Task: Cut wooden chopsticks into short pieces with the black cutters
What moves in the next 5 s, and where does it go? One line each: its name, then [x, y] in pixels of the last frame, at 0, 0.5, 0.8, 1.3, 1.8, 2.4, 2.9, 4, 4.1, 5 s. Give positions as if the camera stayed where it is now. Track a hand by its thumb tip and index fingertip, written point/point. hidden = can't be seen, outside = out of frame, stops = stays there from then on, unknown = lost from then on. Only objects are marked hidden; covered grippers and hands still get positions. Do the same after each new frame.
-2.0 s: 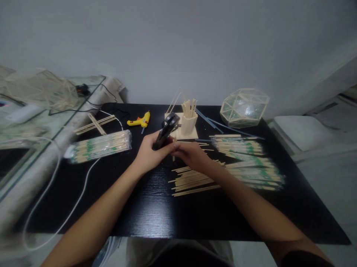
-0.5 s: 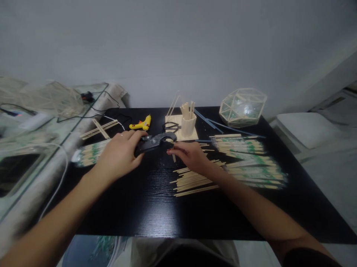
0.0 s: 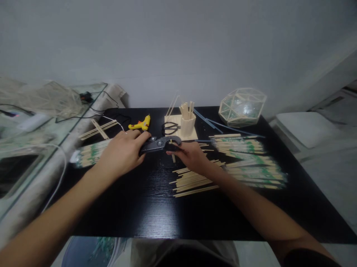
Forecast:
black cutters: [157, 144] [158, 143] [157, 143] [154, 142] [143, 133] [156, 139] [166, 146] stops
wooden chopstick: [173, 154] [173, 154] [173, 154] [177, 154] [177, 156] [177, 151] [177, 143] stops
left hand: [142, 150]/[149, 139] [139, 150]/[146, 143] [138, 150]/[146, 143] [141, 149]/[145, 141] [141, 133]/[150, 143] [153, 142]/[163, 142] [165, 152]/[163, 152] [166, 156]/[165, 153] [166, 157]/[165, 153] [166, 155]/[161, 158]
right hand: [169, 151]/[168, 152] [168, 150]/[168, 153] [168, 151]/[169, 154] [170, 151]/[169, 153] [178, 160]/[178, 160] [174, 155]/[173, 157] [176, 145]/[175, 146] [173, 145]/[181, 157] stops

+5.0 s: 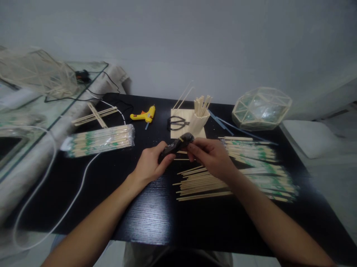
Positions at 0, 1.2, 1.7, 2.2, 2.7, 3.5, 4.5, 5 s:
wooden chopstick: [187, 145] [188, 148] [190, 152] [191, 152] [207, 172] [212, 180] [216, 177] [213, 166]
left hand: [173, 154]/[166, 157] [174, 157]/[171, 154] [174, 159]/[173, 152] [173, 158]/[166, 159] [176, 156]/[173, 163] [177, 157]/[177, 165] [176, 155]/[173, 164] [178, 155]/[171, 163]
right hand: [185, 144]/[191, 159] [186, 148]/[194, 161] [187, 152]/[188, 162] [186, 148]/[185, 158] [190, 161]/[186, 139] [190, 160]/[183, 144] [191, 154]/[185, 135] [188, 146]/[184, 137]

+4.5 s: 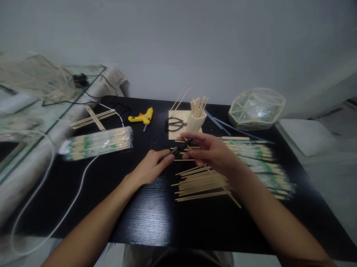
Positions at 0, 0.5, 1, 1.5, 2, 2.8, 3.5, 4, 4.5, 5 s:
black cutters: [177, 149] [178, 149] [176, 149] [172, 146] [173, 151] [176, 150] [172, 143] [161, 134] [164, 137] [169, 139]
wooden chopstick: [213, 177] [210, 165] [201, 161] [208, 169] [195, 153] [201, 142] hidden hidden hidden hidden
left hand: [174, 156]/[171, 165] [176, 156]/[169, 164] [175, 155]/[165, 160] [172, 152]/[159, 153] [176, 156]/[163, 157] [176, 156]/[163, 157] [172, 150]/[164, 154] [163, 140]/[159, 151] [170, 146]/[166, 152] [172, 150]/[170, 154]
right hand: [188, 154]/[182, 136] [186, 147]/[181, 138] [184, 151]/[181, 142] [195, 134]/[195, 129] [184, 152]/[183, 147] [202, 140]/[202, 143] unknown

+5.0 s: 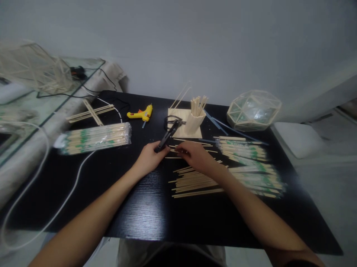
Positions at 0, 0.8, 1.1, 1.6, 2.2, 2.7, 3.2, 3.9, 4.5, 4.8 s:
black cutters: [167, 136] [170, 144] [171, 146] [172, 148] [172, 148] [172, 147] [162, 134] [162, 135] [169, 142] [173, 145]
wooden chopstick: hidden hidden hidden hidden hidden [184, 167] [205, 155] [193, 141] [188, 140] [189, 143]
left hand: [171, 148]/[168, 152] [165, 152]/[164, 155] [167, 157]/[164, 156] [166, 158]/[164, 157] [166, 158]/[164, 156] [167, 158]/[165, 157] [168, 144]/[164, 150] [168, 143]/[165, 148] [170, 149]/[166, 150] [171, 153]/[169, 150]
right hand: [179, 153]/[176, 152] [186, 164]/[182, 167] [187, 165]/[182, 167] [186, 168]/[182, 166] [185, 167]/[182, 167] [187, 164]/[184, 166] [203, 131]/[200, 142] [186, 141]/[186, 144] [184, 142]/[185, 141] [183, 143]/[185, 144]

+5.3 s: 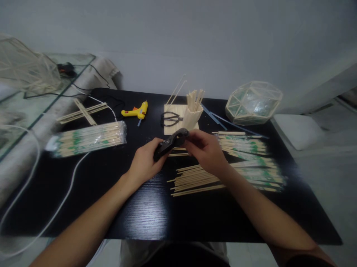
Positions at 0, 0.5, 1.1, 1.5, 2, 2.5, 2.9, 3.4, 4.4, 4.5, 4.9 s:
left hand: [168, 151]/[167, 146] [169, 150]/[167, 147] [169, 151]/[166, 149] [168, 151]/[166, 149] [168, 151]/[167, 149] [165, 153]/[162, 154] [163, 154]/[160, 155] [163, 153]/[161, 153] [164, 154]/[166, 152] [164, 154]/[166, 153] [163, 155]/[162, 155]
right hand: [179, 141]/[181, 142] [180, 141]/[180, 142] [179, 140]/[180, 143] [179, 140]/[180, 145] [179, 141]/[181, 145] [179, 141]/[181, 147] [179, 141]/[181, 147] [180, 143]/[179, 145] [180, 143]/[185, 158] [180, 143]/[186, 158] [179, 142]/[184, 155]

